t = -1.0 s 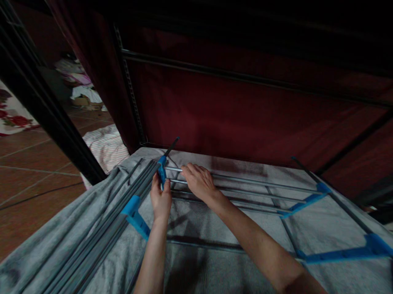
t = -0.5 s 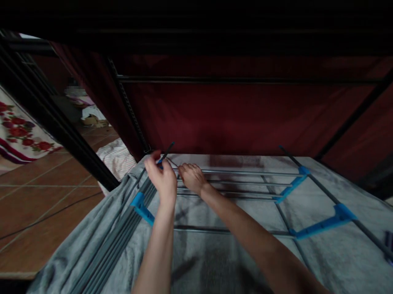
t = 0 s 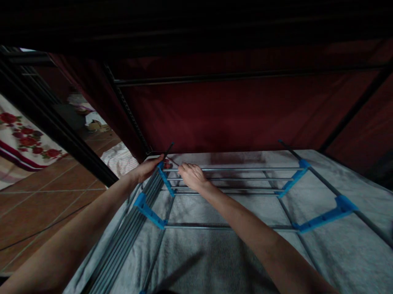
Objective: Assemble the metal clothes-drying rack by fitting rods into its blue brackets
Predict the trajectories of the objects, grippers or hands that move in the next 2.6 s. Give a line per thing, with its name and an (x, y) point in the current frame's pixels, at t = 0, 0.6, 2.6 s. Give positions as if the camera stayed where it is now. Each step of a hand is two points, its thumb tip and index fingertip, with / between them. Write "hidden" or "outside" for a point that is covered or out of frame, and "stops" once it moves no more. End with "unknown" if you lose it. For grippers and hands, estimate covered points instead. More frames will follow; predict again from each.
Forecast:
left hand: (166, 155)/(167, 164) (169, 158)/(169, 166) (173, 159)/(170, 167)

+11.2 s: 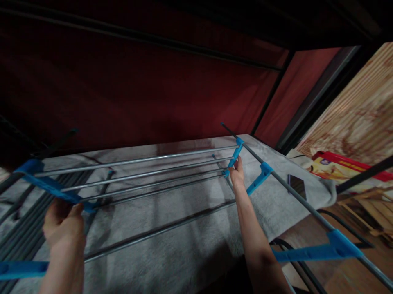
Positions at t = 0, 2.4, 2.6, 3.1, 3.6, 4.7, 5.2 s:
metal drying rack with blue brackets: (172, 188) (179, 187) (178, 187) (180, 185) (179, 185) (174, 188) (180, 184)
left hand: (88, 201)/(63, 194) (208, 174)/(210, 169) (212, 173)/(214, 169) (223, 170)/(225, 170) (224, 170)/(225, 170) (222, 171)/(225, 167) (225, 163)/(225, 156)
right hand: (230, 168)/(238, 156) (228, 174)/(225, 164) (227, 172)/(225, 165) (228, 172)/(226, 167) (227, 171)/(226, 167) (226, 174)/(225, 167) (230, 164)/(237, 149)

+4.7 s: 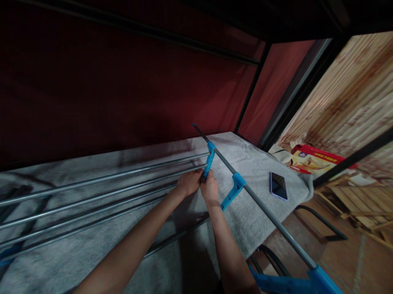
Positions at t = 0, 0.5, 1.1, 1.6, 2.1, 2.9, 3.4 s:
metal drying rack with blue brackets: (141, 206) (138, 208) (140, 207) (141, 208) (142, 208) (120, 222) (113, 224)
left hand: (201, 178)/(204, 174) (197, 174)/(198, 165) (196, 160)/(196, 155) (196, 160)/(196, 156) (197, 160)/(195, 159) outside outside
right hand: (205, 181)/(204, 173) (207, 172)/(214, 153) (207, 170)/(213, 152) (207, 171)/(212, 153) (207, 171)/(210, 154) (205, 171)/(218, 152) (205, 170)/(218, 153)

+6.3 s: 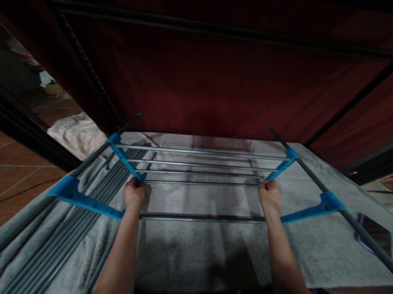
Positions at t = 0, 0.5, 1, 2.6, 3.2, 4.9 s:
right hand: (260, 184)/(260, 181) (232, 188)/(226, 185) (233, 189)/(229, 185) (235, 191)/(228, 187) (234, 190)/(228, 188) (271, 193)/(267, 194)

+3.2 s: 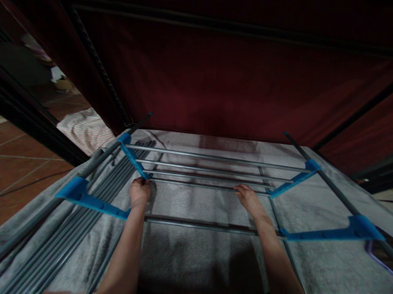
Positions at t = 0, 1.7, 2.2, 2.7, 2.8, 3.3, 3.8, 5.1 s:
right hand: (238, 193)/(232, 189) (277, 198)/(272, 198) (277, 198)/(271, 192) (276, 190)/(275, 187) (276, 190)/(275, 188) (275, 191)/(274, 186) stops

